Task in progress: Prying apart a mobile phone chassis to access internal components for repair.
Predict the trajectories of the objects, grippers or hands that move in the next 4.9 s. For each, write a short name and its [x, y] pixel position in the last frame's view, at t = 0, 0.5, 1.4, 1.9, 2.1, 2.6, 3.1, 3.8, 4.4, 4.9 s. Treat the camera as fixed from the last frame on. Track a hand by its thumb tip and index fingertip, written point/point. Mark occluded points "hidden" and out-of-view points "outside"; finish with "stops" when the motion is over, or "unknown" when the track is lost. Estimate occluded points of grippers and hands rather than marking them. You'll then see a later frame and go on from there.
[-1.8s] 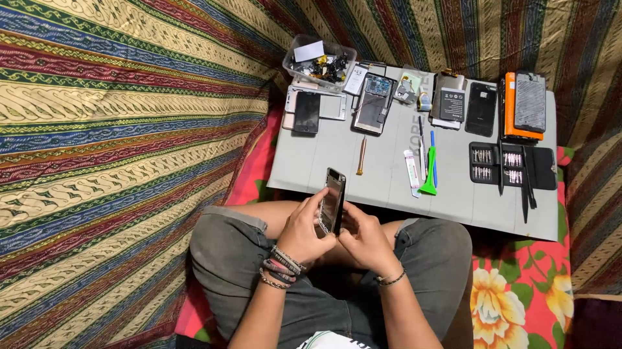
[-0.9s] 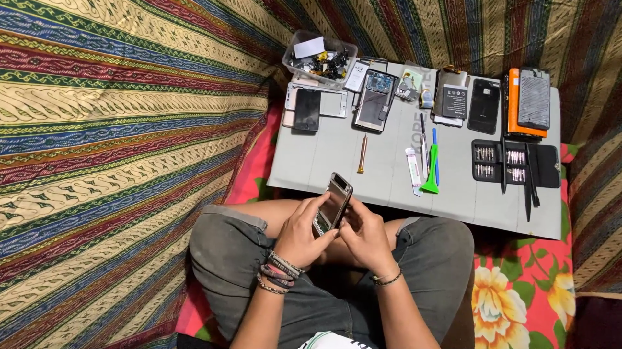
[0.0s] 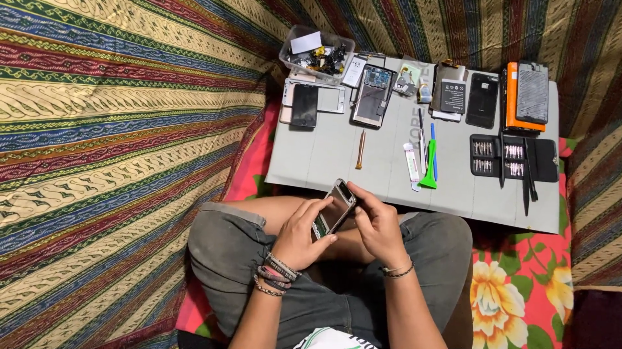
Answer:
black smartphone body: [333, 210] [330, 198] [310, 189] [325, 193] [321, 193] [319, 193] [311, 171] [311, 168] [308, 158] [322, 151]
dark phone back cover: hidden [336, 199] [316, 189] [348, 176] [354, 173] [355, 171] [358, 167] [361, 167] [382, 169] [386, 163]
left hand: [334, 240]/[333, 199] [336, 232]/[326, 194] [319, 209]/[312, 185] [324, 207]/[323, 186] [316, 205]/[321, 186] [313, 209]/[319, 189] [289, 179]/[310, 165] [285, 176]/[311, 160] [287, 163]/[310, 152] [307, 151]/[324, 149]
right hand: [359, 213]/[348, 185] [335, 216]/[337, 187] [319, 229]/[319, 198] [362, 203]/[353, 192] [372, 196]/[360, 185] [377, 194]/[365, 193] [383, 193]/[371, 192] [385, 191]/[375, 194] [394, 195]/[389, 193] [393, 186]/[388, 189]

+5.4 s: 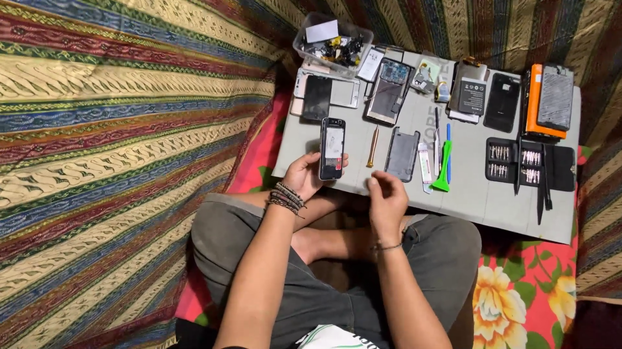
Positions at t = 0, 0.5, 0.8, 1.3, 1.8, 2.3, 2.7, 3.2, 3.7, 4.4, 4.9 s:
copper precision screwdriver: [373, 147] [372, 145] [372, 148] [350, 163] [334, 174] [331, 181] stops
left hand: [320, 153]/[331, 145] [319, 156]/[331, 144] [317, 153]/[332, 145] [310, 145]/[326, 147] [307, 145]/[325, 148] [305, 145]/[326, 150] [306, 145]/[326, 151] [309, 145]/[330, 151] stops
right hand: [370, 179]/[376, 174] [360, 167]/[367, 162] [356, 168]/[365, 166] [357, 178]/[349, 167] [343, 181]/[339, 175] [330, 186]/[327, 179] [328, 188]/[326, 181] [328, 186]/[327, 179] [332, 183]/[329, 172] [336, 185]/[330, 181] [333, 186]/[329, 183]

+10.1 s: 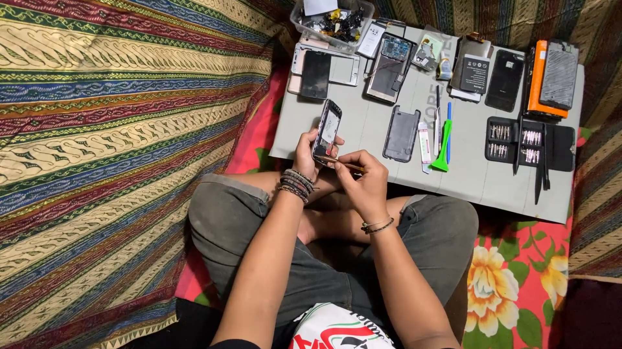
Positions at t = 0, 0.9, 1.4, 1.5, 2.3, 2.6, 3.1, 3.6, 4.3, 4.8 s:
black smartphone body: [328, 130] [327, 130] [327, 130] [328, 129] [331, 132] [336, 128] stops
copper precision screwdriver: [343, 164] [342, 164] [342, 164] [343, 163] [364, 129] [364, 128] [369, 128] [351, 153] [347, 169] [349, 181]
left hand: [313, 127]/[331, 131] [313, 128]/[330, 131] [314, 129]/[328, 131] [314, 130]/[329, 130] [326, 127]/[331, 128] [332, 130]/[327, 131] [337, 129]/[324, 124] [348, 145]/[357, 143] [346, 169]/[354, 175] [347, 182]/[350, 191]
right hand: [338, 165]/[341, 161] [342, 161]/[339, 157] [344, 161]/[342, 155] [346, 160]/[343, 154] [361, 144]/[356, 134] [357, 146]/[358, 129] [362, 149]/[364, 129] [354, 176]/[360, 153] [357, 163]/[351, 159] [391, 160]/[385, 160]

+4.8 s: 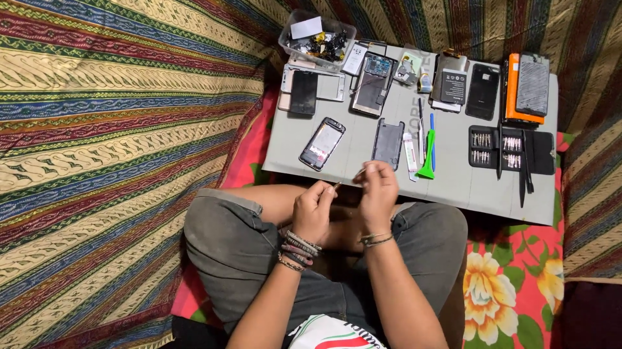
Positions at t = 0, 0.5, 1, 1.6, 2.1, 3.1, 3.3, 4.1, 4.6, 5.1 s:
copper precision screwdriver: [332, 189] [378, 172] [465, 153] [460, 147] [457, 146] [454, 141] [454, 141] [420, 120] [296, 121] [302, 122]
black tweezers: [500, 152] [500, 152] [500, 152] [491, 126] stops
left hand: [330, 190]/[335, 198] [391, 175]/[373, 186] [454, 158]/[456, 153] [452, 155]/[458, 145] [449, 150]/[460, 146] [449, 146]/[458, 144] [449, 147]/[457, 145] [420, 130]/[419, 129] [304, 122]/[305, 123] [308, 121]/[310, 125]
right hand: [372, 166]/[366, 166] [457, 160]/[457, 159] [476, 161]/[475, 155] [468, 158]/[473, 156] [465, 159]/[469, 150] [467, 142]/[466, 140] [467, 141]/[467, 139] [432, 128]/[431, 125] [345, 125]/[339, 119] [330, 131]/[328, 117]

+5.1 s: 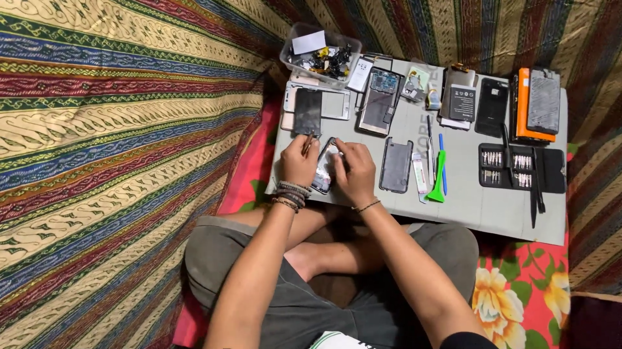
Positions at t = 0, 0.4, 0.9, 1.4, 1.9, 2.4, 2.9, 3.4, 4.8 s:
small silver screwdriver bit: hidden hidden hidden hidden [348, 162] [336, 153] [325, 145] [322, 148] [321, 152]
left hand: [314, 143]/[316, 147] [313, 148]/[313, 149] [316, 150]/[314, 153] [315, 149]/[314, 153] [312, 147]/[313, 151] [312, 147]/[315, 150] [316, 148]/[318, 147] [311, 153]/[316, 144] [310, 157]/[316, 149]
right hand: [337, 154]/[335, 140] [354, 150]/[349, 141] [386, 164]/[383, 160] [382, 163]/[382, 160] [347, 163]/[346, 158] [326, 152]/[323, 140] [328, 148]/[325, 144] [328, 152]/[325, 150] [330, 152]/[325, 149]

